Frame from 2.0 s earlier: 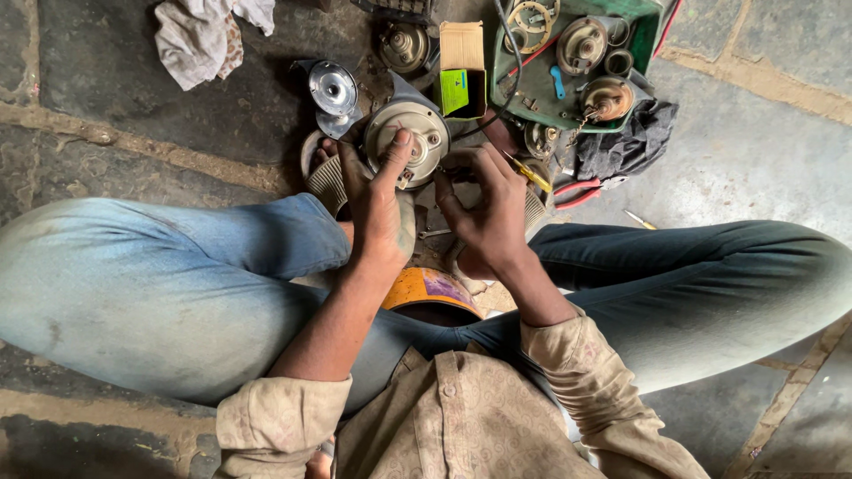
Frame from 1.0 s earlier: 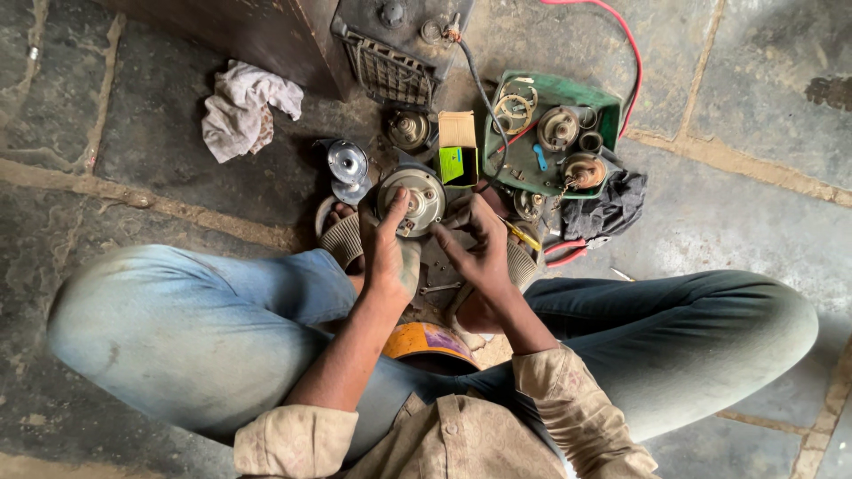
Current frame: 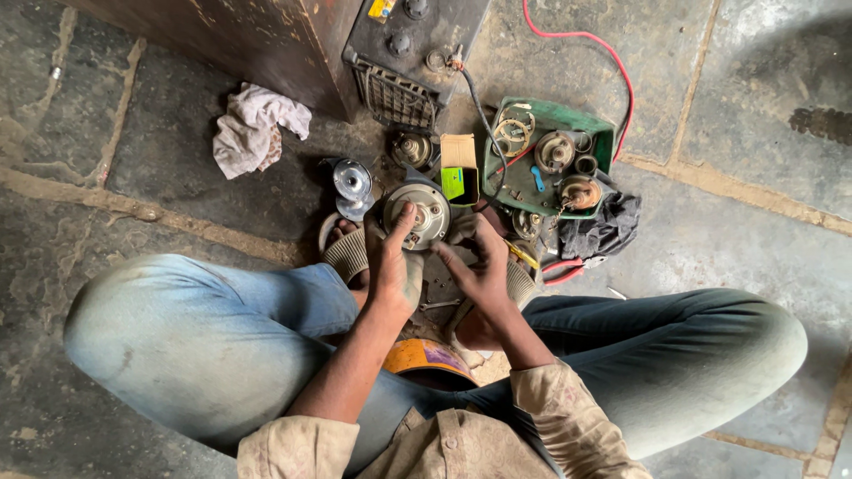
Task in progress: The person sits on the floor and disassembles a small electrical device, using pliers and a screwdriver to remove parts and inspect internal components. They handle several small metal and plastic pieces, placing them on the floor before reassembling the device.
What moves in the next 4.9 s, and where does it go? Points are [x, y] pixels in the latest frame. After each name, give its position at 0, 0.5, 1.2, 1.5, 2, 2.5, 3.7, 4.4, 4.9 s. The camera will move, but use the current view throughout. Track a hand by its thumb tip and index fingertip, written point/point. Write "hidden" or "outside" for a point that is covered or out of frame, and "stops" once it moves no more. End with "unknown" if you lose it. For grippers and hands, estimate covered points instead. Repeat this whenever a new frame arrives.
round metal vehicle horn with black plastic trumpet: [417, 214] [417, 214] [415, 214] [414, 214] [415, 213] [419, 216] [391, 206] [407, 217] [417, 254]
left hand: [409, 210]/[402, 196] [409, 209]/[393, 194] [410, 209]/[391, 193] [409, 211]/[388, 192] [409, 211]/[392, 195] [416, 210]/[396, 193] [410, 212]/[391, 176] [423, 242]/[418, 205] [430, 273]/[427, 238]
right hand: [439, 244]/[450, 234] [443, 243]/[454, 238] [441, 244]/[453, 234] [442, 246]/[453, 233] [443, 245]/[452, 234] [450, 224]/[449, 221] [473, 225]/[467, 214] [454, 225]/[442, 206] [446, 224]/[446, 217]

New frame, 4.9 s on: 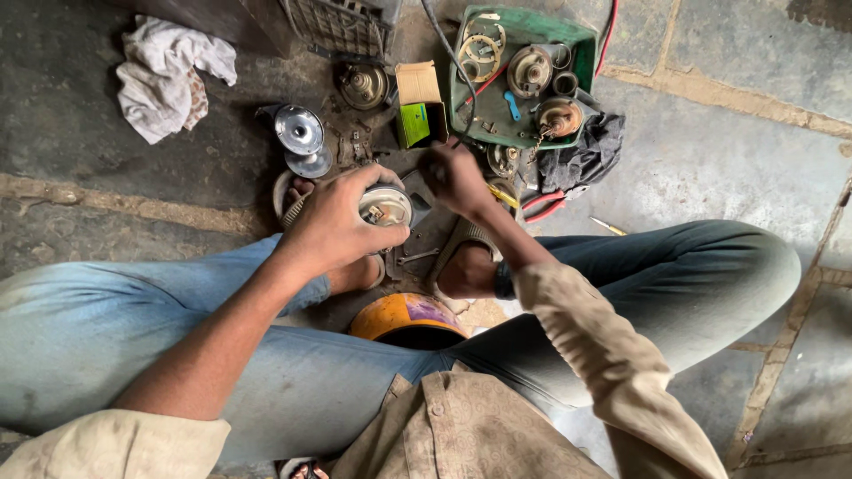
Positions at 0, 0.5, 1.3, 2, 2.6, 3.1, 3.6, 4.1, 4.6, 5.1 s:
round metal vehicle horn with black plastic trumpet: [386, 210] [383, 237] [386, 232] [389, 252] [382, 239] [384, 245] [391, 243] [386, 238] [384, 246] [384, 230]
small flat metal piece: [489, 16] [489, 16] [489, 16] [489, 16] hidden hidden [508, 11] [516, 35] hidden hidden
left hand: [402, 231]/[395, 191] [396, 269]/[403, 213] [399, 257]/[399, 213] [402, 278]/[401, 229] [396, 263]/[394, 216] [403, 269]/[398, 222] [409, 268]/[406, 221] [400, 262]/[398, 218] [400, 272]/[399, 224] [407, 254]/[397, 212]
right hand: [416, 167]/[415, 160] [416, 242]/[409, 227] [442, 163]/[452, 141] [498, 69]/[493, 64] [482, 37]/[489, 25] [474, 47]/[465, 37] [491, 25]/[493, 19] [508, 27]/[510, 23] [471, 26]/[472, 24] [475, 17]/[471, 13]

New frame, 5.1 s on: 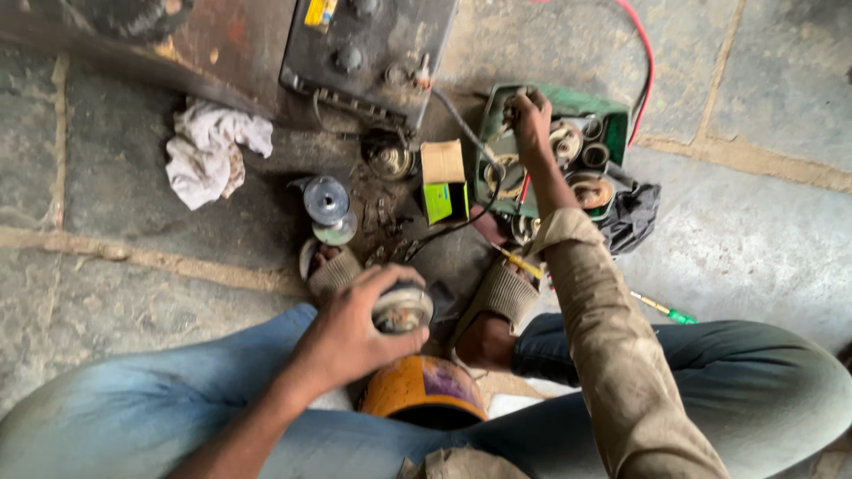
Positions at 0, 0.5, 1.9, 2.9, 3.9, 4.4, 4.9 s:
round metal vehicle horn with black plastic trumpet: [402, 309] [386, 284] [391, 245] [416, 292] [415, 321] [413, 318] [408, 316]
left hand: [424, 336]/[416, 289] [407, 294]/[397, 256] [411, 253]/[396, 212] [435, 315]/[431, 266] [432, 341]/[434, 288] [427, 335]/[432, 272] [423, 330]/[432, 277]
right hand: [505, 81]/[501, 77] [503, 85]/[506, 89] [443, 248]/[441, 241] [453, 292]/[442, 279] [453, 319]/[443, 305] [456, 316]/[440, 304] [448, 313]/[436, 303]

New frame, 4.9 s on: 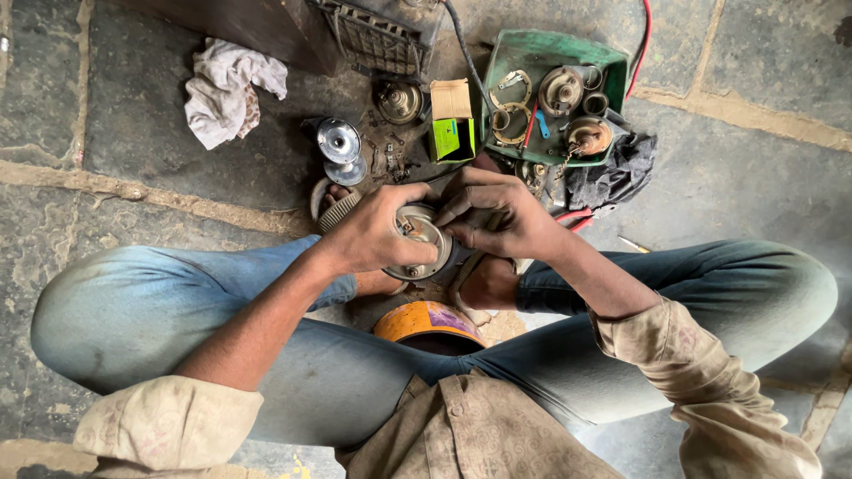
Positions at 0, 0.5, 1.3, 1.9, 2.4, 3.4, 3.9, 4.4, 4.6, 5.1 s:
round metal vehicle horn with black plastic trumpet: [415, 242] [417, 242] [407, 234] [413, 254] [407, 193] [407, 165] [387, 132] [377, 129] [379, 129] [377, 142]
left hand: [430, 252]/[439, 210] [428, 255]/[435, 215] [423, 249]/[429, 212] [427, 272]/[433, 226] [390, 161]/[402, 158] [430, 193]/[408, 131] [401, 178]/[415, 136] [391, 166]/[404, 124] [387, 168]/[396, 119] [412, 164]/[375, 107]
right hand: [454, 237]/[443, 225] [457, 243]/[455, 228] [449, 247]/[436, 220] [455, 259]/[439, 244] [460, 158]/[456, 164] [437, 134]/[456, 122] [439, 157]/[437, 142] [466, 147]/[419, 138] [453, 139]/[420, 128] [462, 110]/[452, 104]

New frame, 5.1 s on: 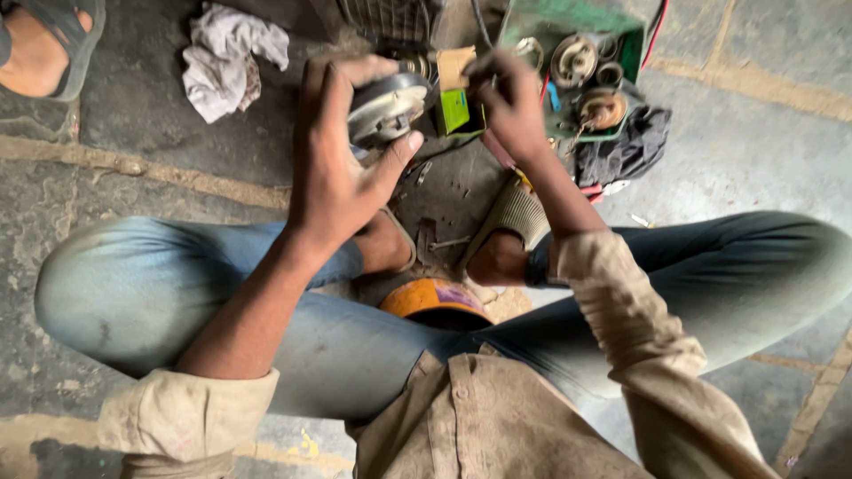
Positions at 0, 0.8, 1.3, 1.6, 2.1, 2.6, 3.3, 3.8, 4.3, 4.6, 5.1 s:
round metal vehicle horn with black plastic trumpet: [387, 109] [419, 172] [425, 199] [429, 222] [429, 225] [429, 226] [426, 224] [429, 231] [425, 238] [423, 239] [429, 215]
left hand: [423, 133]/[385, 72] [438, 193]/[433, 138] [438, 221]/[448, 167] [444, 244]/[453, 189] [445, 247]/[454, 193] [443, 245]/[453, 197] [442, 247]/[449, 197] [445, 252]/[451, 210] [441, 259]/[448, 220] [438, 261]/[448, 220] [445, 232]/[448, 191]
right hand: [472, 80]/[461, 74] [457, 174]/[457, 166] [475, 169]/[469, 154] [466, 210]/[453, 193] [472, 219]/[459, 200] [471, 221]/[466, 203] [472, 228]/[460, 206] [471, 232]/[465, 213] [473, 239]/[458, 217] [473, 241]/[459, 221] [465, 176]/[467, 173]

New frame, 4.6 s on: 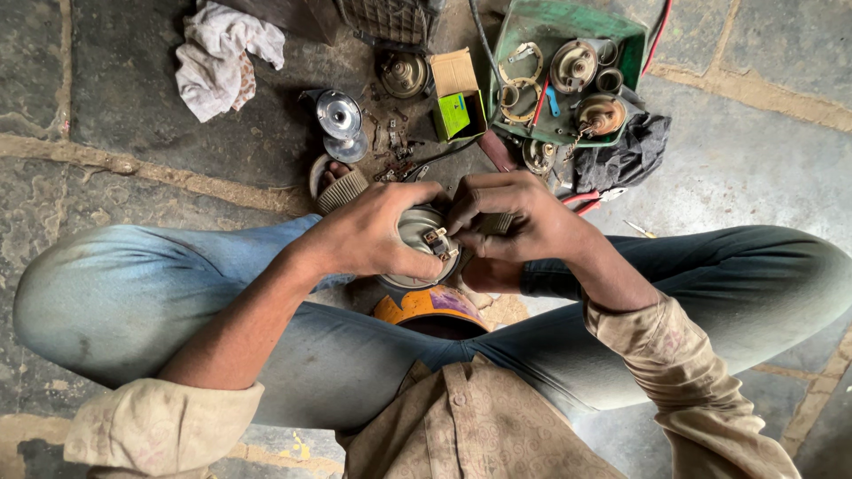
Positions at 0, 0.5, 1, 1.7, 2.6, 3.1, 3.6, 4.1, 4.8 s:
round metal vehicle horn with black plastic trumpet: [418, 246] [424, 222] [409, 152] [368, 106] [344, 105] [362, 109] [372, 94] [395, 94] [410, 142]
left hand: [432, 270]/[444, 227] [439, 240]/[443, 198] [397, 137]/[374, 106] [326, 100]/[358, 95] [297, 103]/[345, 96] [304, 107]/[354, 105] [322, 102]/[362, 98] [346, 110]/[389, 95] [399, 159]/[432, 122]
right hand: [469, 249]/[455, 229] [461, 182]/[463, 179] [462, 183]/[470, 181] [445, 103]/[439, 108] [365, 116]/[370, 113] [383, 136]/[400, 121] [378, 146]/[428, 111] [400, 141]/[421, 108] [455, 128]/[458, 132]

